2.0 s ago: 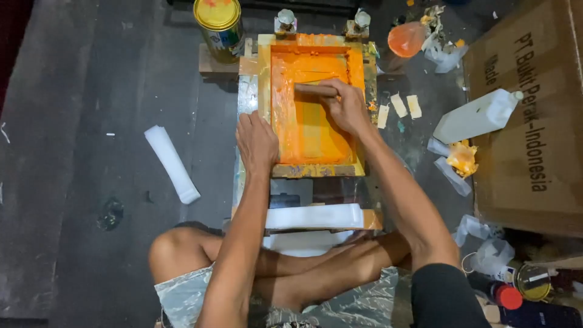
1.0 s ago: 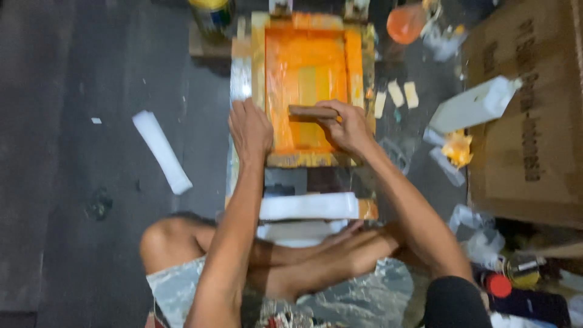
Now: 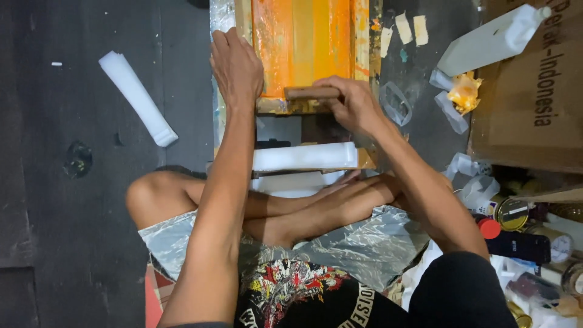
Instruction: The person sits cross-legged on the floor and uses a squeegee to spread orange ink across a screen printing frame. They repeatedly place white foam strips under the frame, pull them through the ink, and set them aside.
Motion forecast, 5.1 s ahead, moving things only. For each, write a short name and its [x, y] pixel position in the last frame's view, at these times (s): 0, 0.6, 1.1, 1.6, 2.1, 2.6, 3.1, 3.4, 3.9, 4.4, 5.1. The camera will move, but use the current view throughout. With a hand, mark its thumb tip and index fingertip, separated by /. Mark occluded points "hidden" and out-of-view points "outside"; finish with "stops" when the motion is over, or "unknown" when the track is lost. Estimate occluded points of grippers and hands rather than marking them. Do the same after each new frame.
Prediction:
wooden squeegee: [312, 93] [360, 62] stops
orange-inked screen printing frame: [304, 42] [301, 41] [304, 32] outside outside [321, 25] [308, 58] [300, 56] [290, 38] stops
thin white foam strip: hidden hidden hidden [303, 59] [302, 65] [312, 132] [344, 143] [315, 132] [148, 101] [144, 90] [147, 91]
left hand: [239, 42]/[237, 35] [239, 42]/[238, 35] [255, 113]/[239, 86] [236, 12]/outside outside [249, 34]/[241, 20] [257, 106]/[241, 77] [243, 111]/[221, 89] [159, 110]/[180, 112] [146, 108]/[156, 112] [144, 103]/[149, 105]
right hand: [329, 98]/[314, 87] [360, 74]/[366, 77] [358, 93]/[379, 83] [317, 122]/[314, 110] [300, 119]/[311, 106] [344, 139]/[341, 142] [411, 144]/[408, 137] [380, 143]/[380, 133] [202, 143]/[201, 124] [166, 115]/[167, 116] [174, 104]/[171, 104]

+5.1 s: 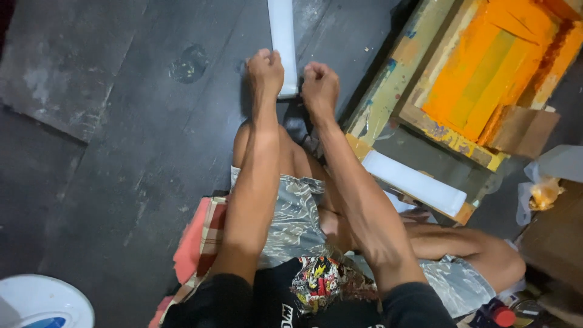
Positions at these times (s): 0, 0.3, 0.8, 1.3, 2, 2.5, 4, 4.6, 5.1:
orange-inked screen printing frame: [492, 77] [492, 77] [492, 77] [492, 77] [492, 77] [429, 106] outside outside outside
thin white foam strip: hidden hidden hidden [422, 181] [462, 189] [444, 176] [471, 84] [469, 82] [469, 79]
left hand: [275, 51]/[272, 53] [376, 96]/[382, 93] [401, 177]/[410, 165] [415, 171]/[407, 171] [434, 157]/[434, 157] [385, 110]/[381, 78] outside/[553, 0] outside outside/[558, 2]
right hand: [312, 71]/[305, 68] [408, 126]/[405, 117] [426, 177]/[434, 171] [442, 185]/[443, 176] [509, 209]/[505, 200] [494, 201]/[487, 193] [427, 135]/[432, 117] stops

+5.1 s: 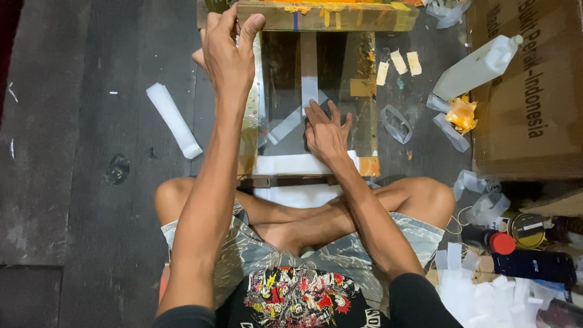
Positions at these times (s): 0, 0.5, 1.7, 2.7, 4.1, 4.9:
wooden squeegee: [358, 92] [358, 92] [358, 92] [311, 63] [313, 103] [308, 57]
orange-inked screen printing frame: [323, 15] [324, 16] [310, 55] [311, 59] [310, 75] [309, 56]
left hand: [259, 17]/[252, 13] [261, 20]/[253, 25] [278, 89]/[256, 85] [263, 62]/[260, 60] [264, 56]/[258, 55] [263, 57]/[257, 61]
right hand: [310, 127]/[306, 110] [316, 131]/[310, 109] [359, 102]/[388, 84] [310, 69]/[306, 62] [319, 102]/[311, 102] [315, 62]/[302, 57]

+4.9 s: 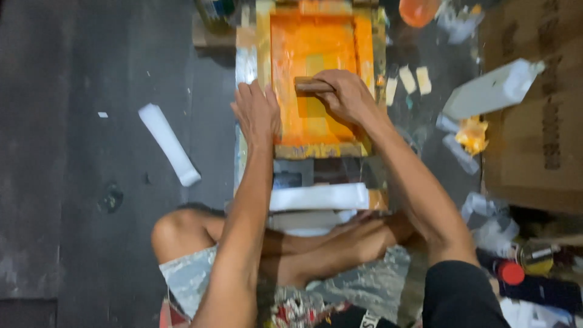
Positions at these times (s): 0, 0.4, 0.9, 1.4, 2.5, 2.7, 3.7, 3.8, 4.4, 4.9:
wooden squeegee: [315, 86] [318, 140] [315, 62] [321, 140] [318, 139] [317, 141] [317, 139] [319, 141] [316, 86] [318, 144]
orange-inked screen printing frame: [315, 80] [315, 99] [314, 80] [315, 94] [314, 87] [314, 80] [316, 100] [315, 93] [313, 78] [314, 100]
right hand: [323, 90]/[309, 85] [329, 144]/[318, 131] [320, 68]/[310, 61] [329, 145]/[317, 136] [324, 141]/[316, 130] [326, 144]/[315, 136] [322, 142]/[314, 136] [325, 144]/[317, 140] [320, 86]/[309, 85] [330, 144]/[315, 138]

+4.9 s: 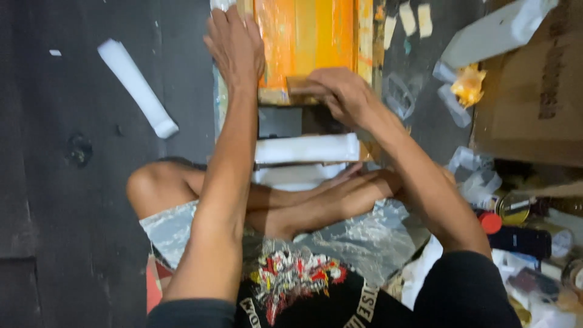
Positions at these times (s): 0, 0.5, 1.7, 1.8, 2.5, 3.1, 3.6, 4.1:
wooden squeegee: [310, 87] outside [304, 5] [305, 35] [302, 2] [306, 77] [308, 29] [306, 48]
orange-inked screen printing frame: [306, 38] [302, 8] [303, 7] [304, 14] [302, 7] [304, 31] [300, 6] [303, 16]
right hand: [323, 87]/[307, 79] outside [310, 11]/[294, 4] [307, 43]/[302, 25] [310, 17]/outside [315, 74]/[302, 74] [311, 35]/[303, 25] [310, 52]/[302, 36]

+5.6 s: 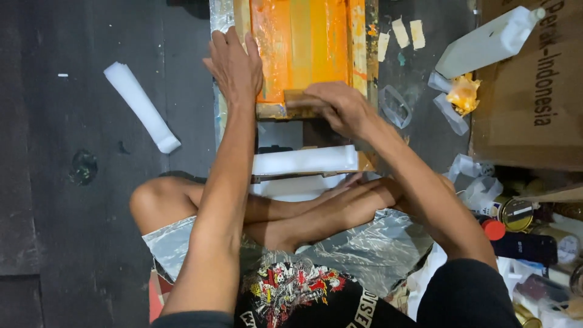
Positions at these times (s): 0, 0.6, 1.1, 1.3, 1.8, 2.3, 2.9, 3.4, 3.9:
wooden squeegee: [307, 99] [303, 20] [308, 98] [307, 89] [301, 39] [306, 100] [301, 43] [307, 102] [296, 15]
orange-inked screen printing frame: [302, 47] [299, 28] [301, 46] [300, 29] [299, 29] [299, 39] [298, 29] [299, 44] [297, 31]
right hand: [316, 103]/[306, 98] [302, 24]/[293, 16] [321, 99]/[307, 89] [321, 88]/[301, 82] [305, 43]/[291, 37] [317, 101]/[302, 98] [306, 48]/[293, 40] [318, 106]/[308, 93] [306, 21]/[291, 11]

